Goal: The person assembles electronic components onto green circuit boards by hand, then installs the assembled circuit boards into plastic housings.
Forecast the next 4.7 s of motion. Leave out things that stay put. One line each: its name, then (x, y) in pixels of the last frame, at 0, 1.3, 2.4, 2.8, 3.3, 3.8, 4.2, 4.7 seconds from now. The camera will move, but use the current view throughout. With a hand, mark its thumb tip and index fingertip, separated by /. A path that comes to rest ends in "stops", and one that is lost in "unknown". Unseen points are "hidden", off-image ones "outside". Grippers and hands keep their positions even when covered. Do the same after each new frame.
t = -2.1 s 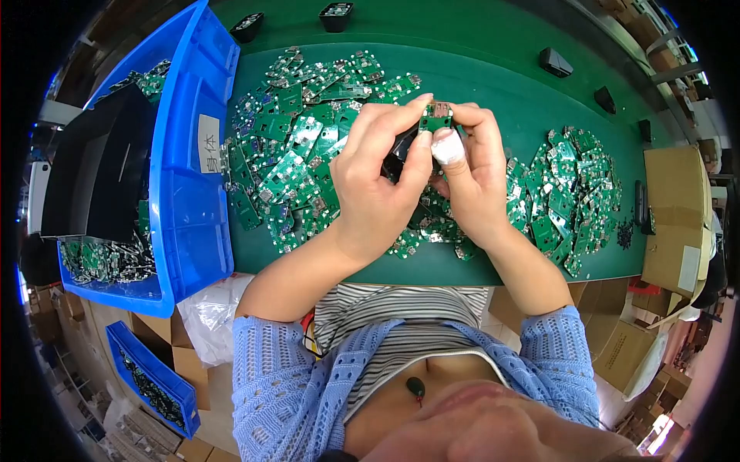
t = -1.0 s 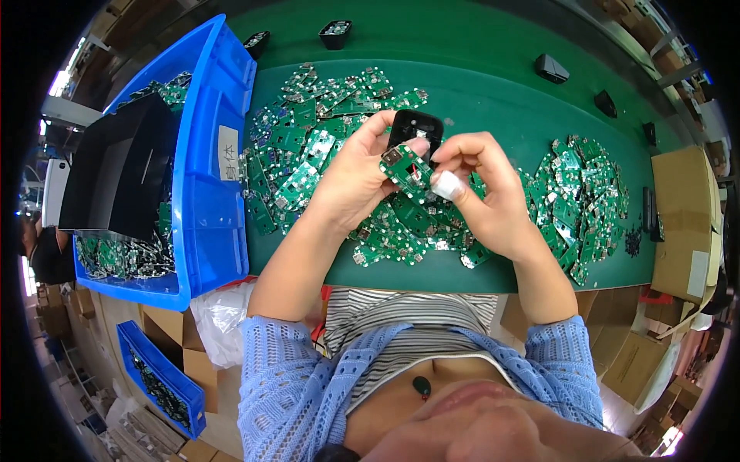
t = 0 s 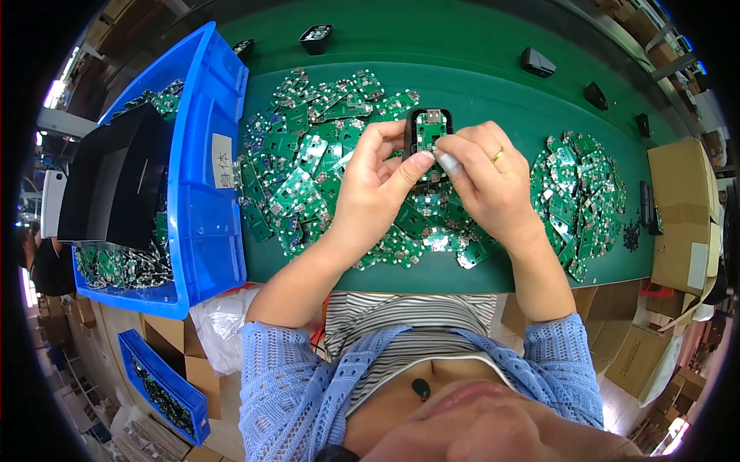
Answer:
black plastic housing: (429, 144) (436, 84) (395, 35) stops
green circuit board: (430, 143) (438, 82) (398, 28) stops
black plastic housing: (538, 62) (538, 62) (489, 123) (422, 115) (458, 150) (441, 138) (436, 143) (434, 131)
green circuit board: hidden hidden hidden hidden (492, 134) (492, 121) (468, 127) (439, 129)
left hand: (429, 153)/(416, 126) (429, 79)/(421, 60) (482, 104)/(482, 88) (402, 106)/(408, 102) (442, 136)/(452, 132) (427, 131)/(428, 119) (428, 129)/(430, 113) (432, 123)/(420, 114)
right hand: (448, 158)/(445, 141) (458, 111)/(456, 68) (506, 98)/(494, 81) (503, 174)/(496, 147) (511, 145)/(509, 142) (526, 147)/(516, 148) (500, 144)/(491, 147) (464, 142)/(463, 145)

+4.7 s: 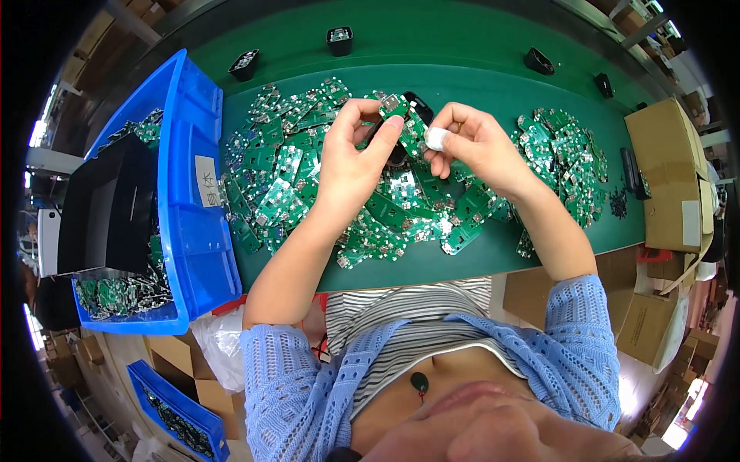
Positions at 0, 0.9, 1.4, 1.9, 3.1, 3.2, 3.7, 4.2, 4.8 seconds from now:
black plastic housing: (400, 127) (389, 145) (387, 145) (384, 142) (379, 157) (375, 158) (378, 153) (379, 148) (388, 128)
green circuit board: (407, 125) (412, 129) (411, 151) (399, 142) (392, 139) (391, 139) (397, 137) (402, 139) (400, 118)
left hand: (399, 120)/(388, 113) (413, 136)/(418, 123) (418, 136)/(413, 129) (409, 127)/(409, 106) (408, 130)/(411, 98) (407, 131)/(411, 98) (407, 132)/(409, 100) (414, 135)/(411, 105) (407, 122)/(398, 89)
right hand: (432, 134)/(433, 137) (440, 145)/(437, 130) (441, 145)/(438, 129) (449, 149)/(450, 138) (448, 156)/(437, 136) (448, 155)/(434, 138) (436, 148)/(432, 136) (431, 147)/(439, 95) (432, 124)/(437, 95)

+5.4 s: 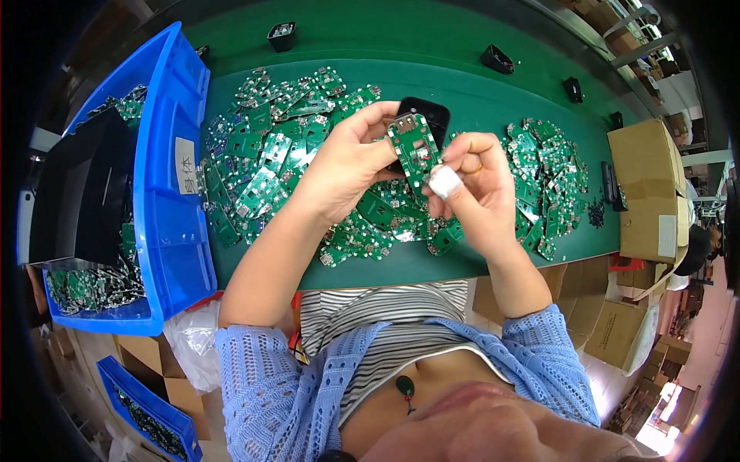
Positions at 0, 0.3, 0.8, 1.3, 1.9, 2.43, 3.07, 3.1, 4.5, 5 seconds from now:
black plastic housing: (421, 129) (424, 136) (421, 128) (421, 129) (413, 126) (404, 60) (376, 29) stops
green circuit board: (415, 150) (426, 166) (427, 129) (425, 126) (413, 124) (403, 60) (377, 22) stops
black plastic housing: (497, 59) (497, 59) (497, 59) (497, 59) (497, 59) (497, 59) (479, 52) (477, 54) (395, 127) (397, 133)
green circuit board: hidden hidden hidden hidden hidden hidden hidden hidden (470, 151) (436, 133)
left hand: (416, 134)/(415, 113) (416, 150)/(416, 119) (416, 125)/(420, 110) (422, 136)/(414, 112) (414, 120)/(406, 91) (391, 109)/(363, 69) (375, 110)/(371, 77) (376, 109)/(372, 76) (394, 116)/(400, 120) (402, 122)/(407, 123)
right hand: (439, 176)/(450, 149) (434, 182)/(437, 156) (449, 141)/(450, 128) (447, 147)/(441, 131) (427, 146)/(435, 99) (416, 72)/(410, 54) (472, 67)/(472, 37) (476, 72)/(475, 43) (493, 165)/(503, 141) (465, 150)/(483, 120)

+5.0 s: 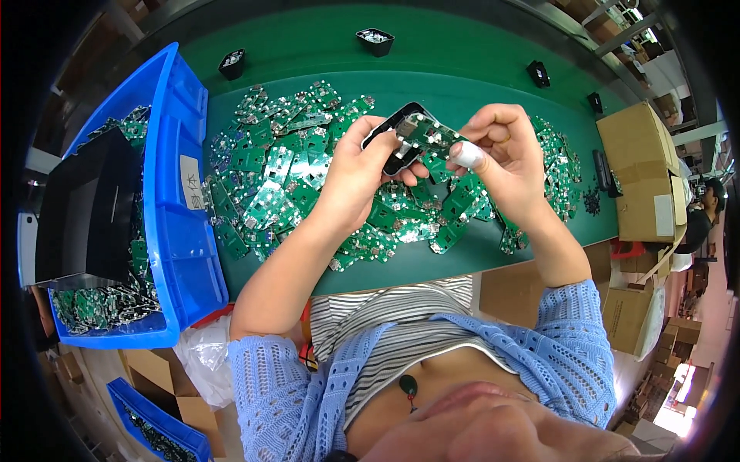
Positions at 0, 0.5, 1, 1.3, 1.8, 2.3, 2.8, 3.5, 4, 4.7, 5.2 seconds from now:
black plastic housing: (395, 137) (403, 142) (391, 144) (386, 141) (387, 148) (386, 139) (382, 150) (378, 147) (375, 150) (366, 128) (393, 129)
green circuit board: (430, 136) (421, 135) (427, 153) (422, 150) (421, 138) (424, 138) (424, 138) (423, 136) (424, 128) (409, 115) (406, 161)
left hand: (398, 129)/(402, 129) (407, 130)/(406, 129) (412, 142)/(406, 109) (408, 136)/(414, 120) (417, 140)/(413, 126) (414, 132)/(411, 107) (411, 142)/(410, 106) (411, 139)/(412, 102) (411, 137)/(409, 102) (397, 123)/(393, 88) (407, 126)/(408, 120)
right hand: (458, 150)/(473, 121) (442, 148)/(441, 115) (443, 136)/(433, 121) (436, 145)/(431, 130) (440, 147)/(434, 133) (446, 141)/(447, 131) (439, 148)/(444, 139) (441, 150)/(433, 132) (427, 136)/(423, 102) (429, 115)/(418, 95) (436, 145)/(445, 123)

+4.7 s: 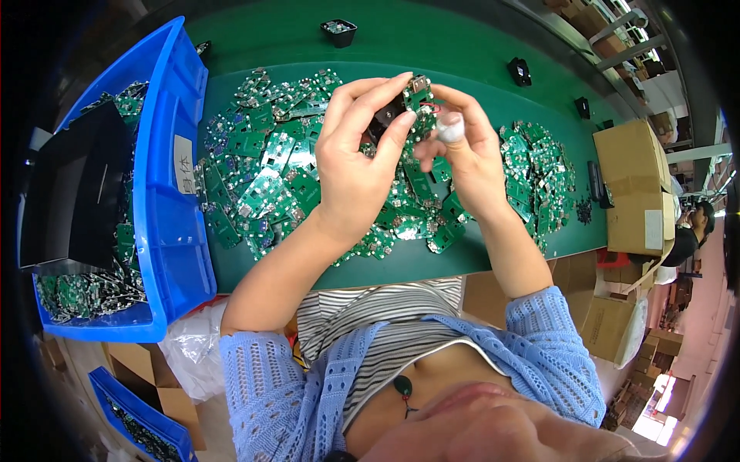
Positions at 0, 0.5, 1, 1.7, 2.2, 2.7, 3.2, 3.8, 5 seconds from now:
black plastic housing: (391, 117) (410, 123) (424, 127) (415, 122) (420, 126) (418, 130) (429, 135) (424, 125) (399, 114)
green circuit board: (420, 110) (413, 155) (429, 135) (416, 121) (426, 127) (423, 126) (435, 129) (429, 123) (402, 99)
left hand: (408, 117)/(408, 80) (416, 121)/(416, 115) (416, 122)/(425, 105) (414, 123)/(413, 92) (416, 138)/(413, 98) (414, 137)/(411, 104) (426, 166)/(416, 102) (424, 153)/(411, 90) (389, 119)/(382, 83)
right hand: (440, 112)/(428, 90) (445, 143)/(455, 121) (445, 150)/(443, 139) (433, 143)/(444, 95) (429, 148)/(432, 105) (423, 138)/(429, 116) (433, 137)/(437, 116) (445, 117)/(424, 103) (402, 112)/(397, 87)

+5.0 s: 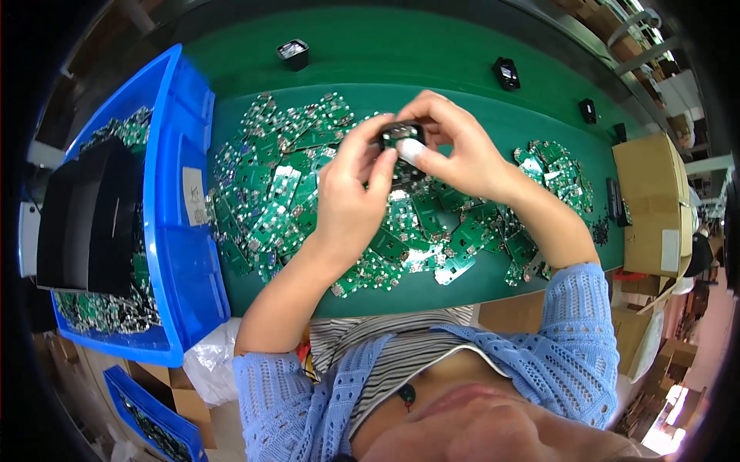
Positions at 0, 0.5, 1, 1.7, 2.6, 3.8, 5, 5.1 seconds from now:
black plastic housing: (401, 151) (418, 57) stops
green circuit board: (402, 139) (420, 51) stops
black plastic housing: (506, 74) (474, 94) (442, 115) (396, 157) (401, 169) (395, 167) (389, 187) (391, 188)
green circuit board: hidden hidden hidden (452, 176) (445, 163) (412, 157) (429, 188) (431, 190)
left hand: (393, 153)/(385, 115) (390, 162)/(379, 121) (397, 148)/(381, 118) (392, 146)/(391, 136) (399, 156)/(404, 126) (409, 153)/(405, 134) (423, 169)/(423, 165) (425, 170)/(425, 166)
right hand: (407, 145)/(402, 118) (455, 37)/(477, 22) (450, 129)/(436, 76) (461, 196)/(470, 183) (470, 175)/(452, 178) (441, 179)/(438, 144) (443, 175)/(441, 160) (444, 176)/(441, 162)

